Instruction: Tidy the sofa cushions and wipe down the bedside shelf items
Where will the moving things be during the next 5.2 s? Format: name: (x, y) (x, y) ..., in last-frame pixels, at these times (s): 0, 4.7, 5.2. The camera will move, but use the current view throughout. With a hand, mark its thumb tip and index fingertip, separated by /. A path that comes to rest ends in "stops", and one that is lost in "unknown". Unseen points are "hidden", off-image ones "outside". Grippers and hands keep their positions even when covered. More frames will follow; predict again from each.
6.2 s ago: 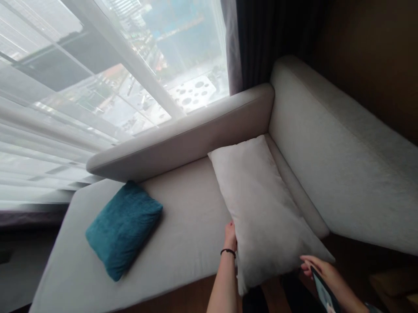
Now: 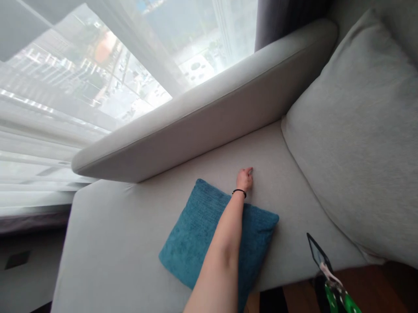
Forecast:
teal cushion: (212, 242) (340, 235) (342, 199)
left hand: (249, 176)/(251, 168) (224, 194)/(226, 193) (291, 221)/(281, 206)

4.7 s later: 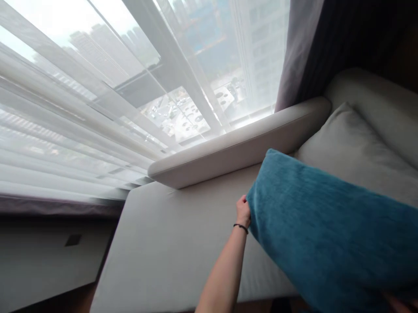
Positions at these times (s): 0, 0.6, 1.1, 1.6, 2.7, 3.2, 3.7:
teal cushion: (330, 233) (332, 210) (333, 192) (339, 182) hidden hidden hidden
left hand: (253, 199)/(254, 199) (299, 226)/(292, 217) (326, 231)/(308, 215) outside unknown

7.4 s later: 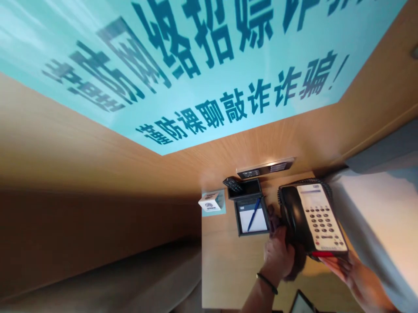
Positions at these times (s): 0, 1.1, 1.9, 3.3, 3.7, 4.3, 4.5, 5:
maroon cloth: (287, 243) (296, 246) hidden (294, 238) (271, 268) (216, 257) (219, 245) (232, 266)

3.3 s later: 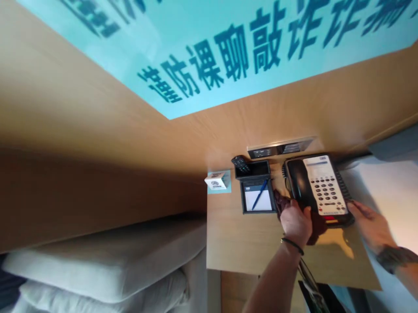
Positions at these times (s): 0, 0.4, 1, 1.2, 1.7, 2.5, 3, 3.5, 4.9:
maroon cloth: (297, 219) (270, 244) (218, 230) (222, 220) (233, 238) (233, 244) stops
blue pen: (259, 196) (259, 196) (259, 196) (259, 196) (259, 196) (221, 215) (219, 233) (218, 231) (257, 195)
left hand: (307, 210)/(298, 206) (271, 269)/(274, 248) (223, 234)/(222, 220) (232, 237)/(229, 219) (244, 247)/(243, 233) (220, 228)/(220, 228) (218, 248)/(219, 245) (216, 245)/(217, 244) (249, 207)/(251, 205)
right hand: (348, 204)/(347, 202) (356, 208)/(360, 205) (286, 188)/(284, 182) (291, 187)/(289, 179) (289, 190)/(287, 182) (266, 200)/(262, 190) (264, 199)/(264, 192) unknown

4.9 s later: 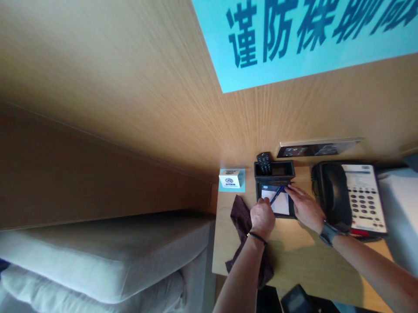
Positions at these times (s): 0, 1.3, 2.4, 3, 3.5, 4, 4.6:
maroon cloth: (247, 239) (229, 237) (261, 186) (261, 196) (260, 198) (267, 192) (239, 253)
black remote control: (265, 163) (272, 184) hidden (297, 182) (297, 182) (299, 181) (305, 189)
left hand: (267, 208)/(268, 206) (223, 236)/(221, 216) (269, 171)/(270, 166) (286, 184)/(289, 170) (279, 184)/(270, 179) (271, 185)/(276, 177) (240, 273)/(243, 248)
right hand: (297, 199)/(285, 189) (268, 180)/(269, 175) unknown

